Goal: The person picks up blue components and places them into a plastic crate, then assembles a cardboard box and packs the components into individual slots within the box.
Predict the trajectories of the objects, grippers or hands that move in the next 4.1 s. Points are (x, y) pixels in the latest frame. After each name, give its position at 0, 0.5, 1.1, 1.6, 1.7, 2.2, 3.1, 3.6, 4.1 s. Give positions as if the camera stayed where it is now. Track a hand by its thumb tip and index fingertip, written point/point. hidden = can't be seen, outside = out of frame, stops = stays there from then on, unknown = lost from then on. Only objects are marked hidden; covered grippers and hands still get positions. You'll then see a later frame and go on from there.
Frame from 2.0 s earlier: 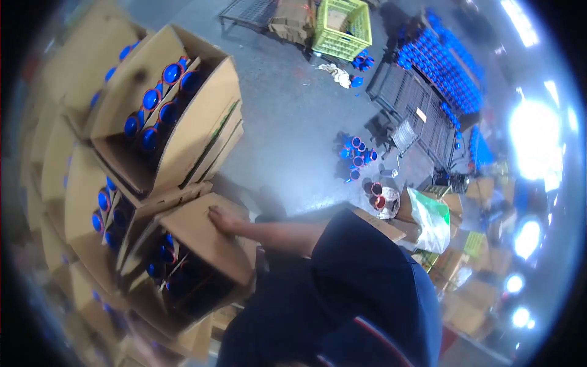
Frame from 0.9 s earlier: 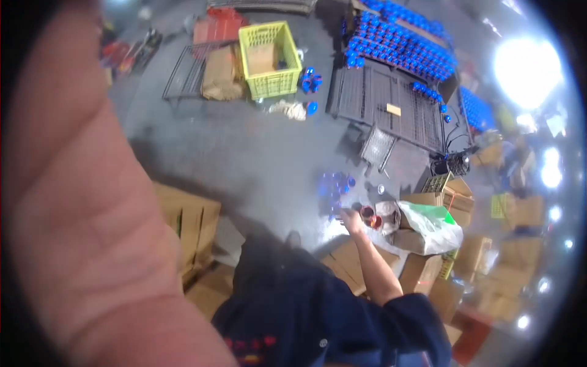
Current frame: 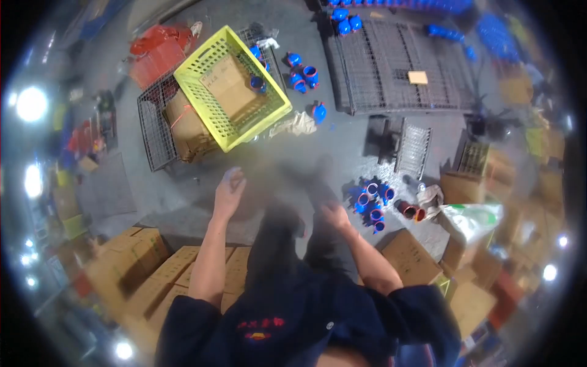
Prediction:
yellow plastic crate: (232, 88) (235, 86) (249, 98) (315, 149) (324, 163) (332, 177) (324, 174) stops
blue component with red rims: (259, 84) (259, 84) (259, 84) (259, 84) (259, 84) (259, 84) (301, 195) stops
left hand: (243, 181)/(237, 169) (207, 93)/(199, 80) (205, 52)/(201, 48) (313, 91)/(315, 84) (330, 112)/(333, 106) (345, 157)/(353, 150) (322, 189)/(324, 174) (326, 196)/(327, 175) (324, 199)/(329, 173)
right hand: (322, 206)/(321, 205) (266, 136)/(272, 140) (276, 141)/(277, 148) (299, 222)/(296, 221) (300, 227)/(297, 226) (291, 219)/(285, 221) (321, 192)/(319, 189) (322, 192)/(322, 187) (327, 187)/(328, 183)

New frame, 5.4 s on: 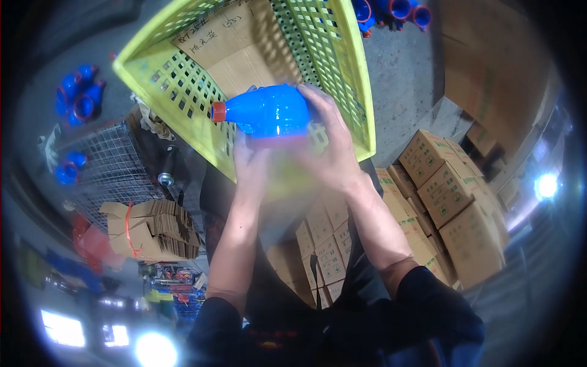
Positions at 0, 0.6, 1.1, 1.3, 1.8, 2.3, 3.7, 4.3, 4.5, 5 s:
blue component with red rims: (271, 113) (305, 112) (304, 82) (299, 80) (295, 80) (300, 74) (283, 86) (294, 91) (322, 105) hidden
left hand: (273, 129)/(257, 100) (302, 133)/(265, 92) (244, 116)/(273, 99) (239, 110)/(276, 105) (242, 103)/(278, 108) (256, 101)/(279, 93) (231, 105)/(281, 96) (238, 98)/(289, 93) (249, 98)/(307, 98) (405, 275)/(425, 170)
right hand: (296, 143)/(303, 89) (317, 82)/(301, 77) (332, 77)/(334, 66) (324, 74)/(328, 63) (324, 66)/(323, 68) (309, 96)/(327, 75) (289, 134)/(302, 112) (298, 151)/(309, 128) (311, 160)/(330, 137) (420, 328)/(486, 329)

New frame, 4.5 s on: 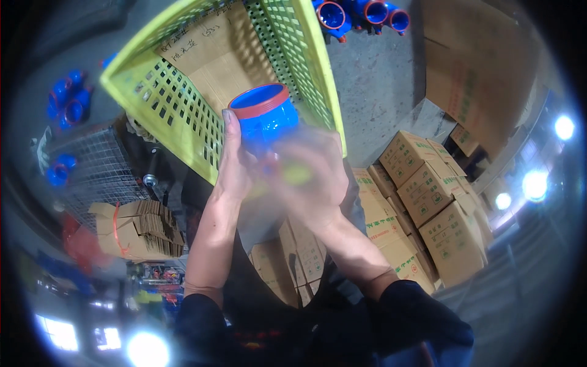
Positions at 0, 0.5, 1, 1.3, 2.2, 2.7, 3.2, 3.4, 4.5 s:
blue component with red rims: (265, 121) (398, 296) (418, 359) (286, 264) (253, 84) (262, 84) stops
blue component with red rims: (373, 11) (373, 11) (373, 11) (373, 11) (373, 11) (372, 5) (363, 3) outside (223, 103)
left hand: (216, 111)/(273, 107) (278, 261)/(354, 177) (344, 358)/(384, 226) (234, 234)/(272, 176) (254, 132)/(255, 120) (268, 122)/(270, 113) (274, 125)/(278, 118) (274, 125)/(277, 117) (170, 146)/(156, 138)
right hand: (269, 166)/(281, 146) (351, 320)/(412, 332) outside (351, 229)/(326, 163) (261, 101)/(258, 92) (366, 15)/(377, 8) (364, 11)/(357, 6) (349, 9)/(350, 10) (250, 118)/(256, 112)

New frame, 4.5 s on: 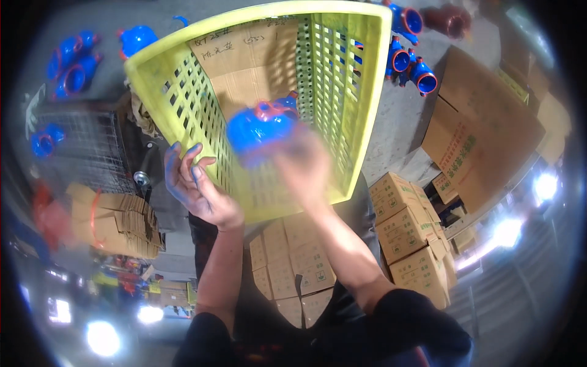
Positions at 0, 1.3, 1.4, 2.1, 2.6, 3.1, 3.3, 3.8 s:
blue component with red rims: (257, 131) (234, 96) stops
blue component with red rims: hidden (429, 130) (398, 160) (272, 72) stops
blue component with red rims: (398, 58) (398, 58) (398, 58) (398, 58) (392, 58) (415, 136) (318, 95) (219, 70)
blue component with red rims: (423, 77) (423, 77) (423, 77) (423, 77) (408, 63) (423, 185) (300, 119) (243, 45)
left hand: (194, 168)/(175, 153) (253, 149)/(246, 133) (246, 147)/(239, 131) (239, 150)/(234, 134) (263, 142)/(253, 131) (257, 142)/(257, 131) (225, 143)/(227, 132) (226, 154)/(228, 143)
right hand: (278, 153)/(286, 149) (429, 130)/(425, 117) (397, 147)/(389, 126) (392, 104)/(390, 92) (402, 60)/(406, 59) (432, 167)/(433, 149) (316, 127)/(312, 108) (239, 60)/(244, 57)

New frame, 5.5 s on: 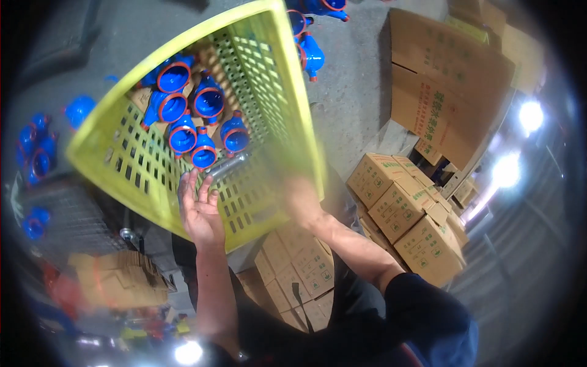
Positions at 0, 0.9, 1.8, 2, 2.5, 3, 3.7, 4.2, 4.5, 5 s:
blue component with red rims: hidden (312, 76) (211, 166) (205, 79) (216, 54) (223, 59) stops
blue component with red rims: (312, 56) (331, 67) (249, 130) (245, 114) (244, 102) stops
blue component with red rims: (296, 23) (296, 23) (296, 23) (296, 23) (296, 23) (286, 19) (359, 106) (151, 131) (131, 107) (134, 117)
left hand: (187, 189)/(186, 173) (217, 177)/(213, 163) (212, 177)/(199, 146) (200, 87)/(195, 77) (208, 54)/(198, 56) (237, 142)/(221, 128) (279, 183)/(256, 147) (137, 148)/(163, 122) (127, 123)/(149, 100) (130, 145)/(152, 127)
right hand: (283, 198)/(278, 185) (319, 78)/(340, 62) (249, 153)/(246, 119) (247, 129)/(253, 108) (248, 142)/(247, 128) (274, 28)/(278, 25) (380, 108)/(370, 111) (164, 163)/(158, 154) (135, 129)/(131, 124) (294, 39)/(290, 24)

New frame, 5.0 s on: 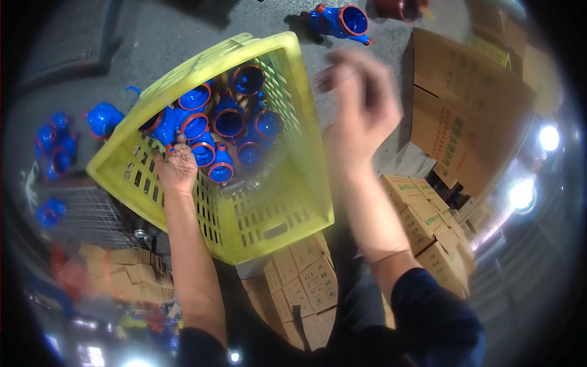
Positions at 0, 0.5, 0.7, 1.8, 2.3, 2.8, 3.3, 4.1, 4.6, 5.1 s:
blue component with red rims: (349, 23) (369, 60) (385, 132) (313, 206) (251, 153) hidden hidden hidden hidden hidden
blue component with red rims: (321, 21) (321, 21) (321, 21) (213, 193) (215, 156) hidden hidden hidden hidden hidden
left hand: (154, 149)/(177, 135) (335, 149)/(339, 143) (381, 68)/(372, 65) (218, 203)/(220, 197) (216, 168)/(222, 167) (241, 219)/(233, 206) (186, 331)/(175, 314) unknown
right hand: (318, 74)/(316, 57) (376, 75)/(371, 76) (389, 145)/(380, 142) (328, 223)/(321, 213) (250, 166)/(251, 162) (283, 212)/(282, 200) (398, 332)/(399, 323) (421, 256)/(413, 253) (497, 190)/(499, 181) (496, 169)/(506, 158)

